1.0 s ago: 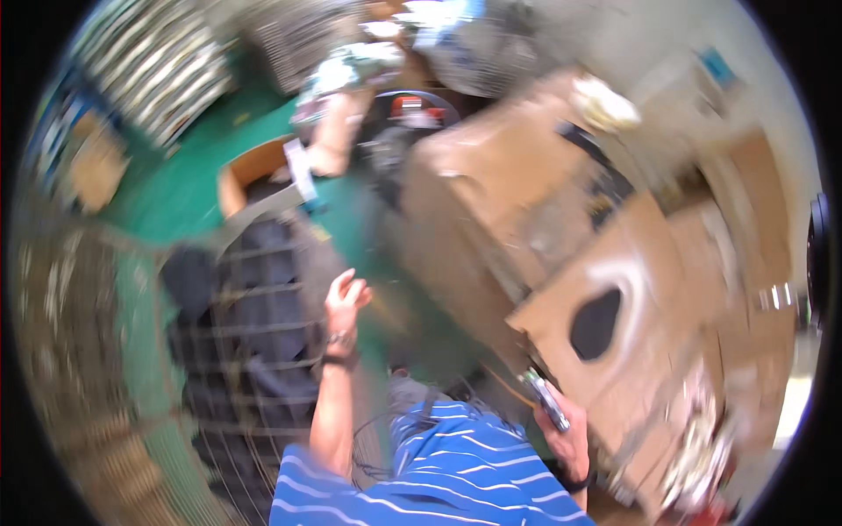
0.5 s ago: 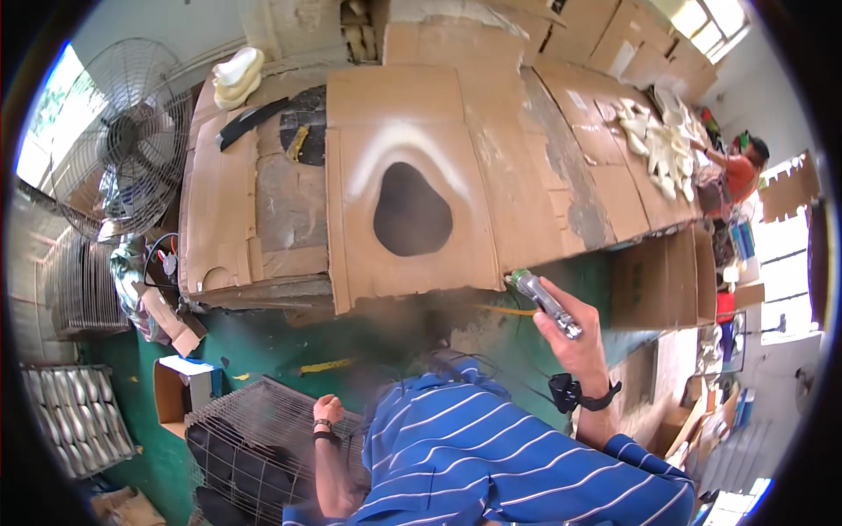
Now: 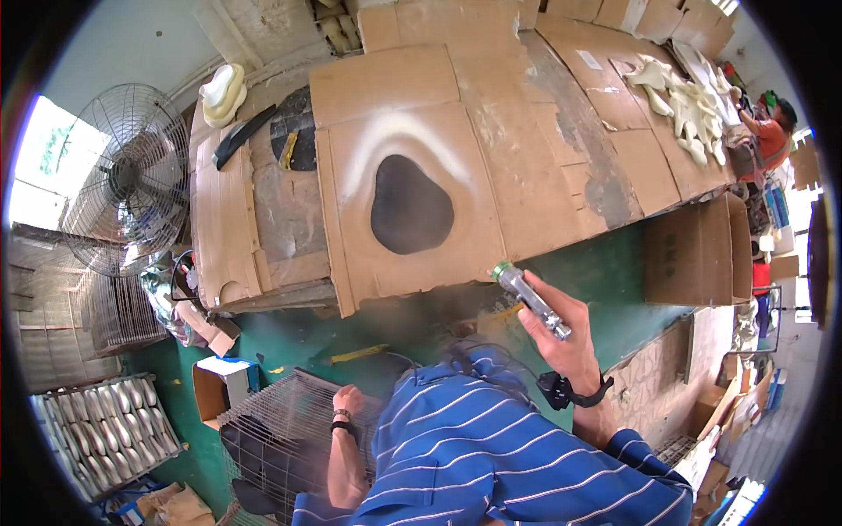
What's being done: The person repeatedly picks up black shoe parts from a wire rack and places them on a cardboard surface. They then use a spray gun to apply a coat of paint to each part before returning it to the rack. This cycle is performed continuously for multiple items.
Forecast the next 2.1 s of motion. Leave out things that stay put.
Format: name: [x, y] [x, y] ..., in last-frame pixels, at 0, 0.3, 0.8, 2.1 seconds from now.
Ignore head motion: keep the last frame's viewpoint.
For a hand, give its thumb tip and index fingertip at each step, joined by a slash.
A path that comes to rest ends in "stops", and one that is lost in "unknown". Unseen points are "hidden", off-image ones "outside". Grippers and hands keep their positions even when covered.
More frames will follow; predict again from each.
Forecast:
metal spray gun: [531, 300] [563, 311] [560, 319] [592, 311]
left hand: [355, 387]/[355, 384] [360, 377]/[361, 379] [364, 377]/[365, 375] [385, 239]/[378, 232]
right hand: [525, 315]/[530, 278] [559, 327]/[562, 294] [556, 331]/[558, 296] [589, 324]/[589, 293]

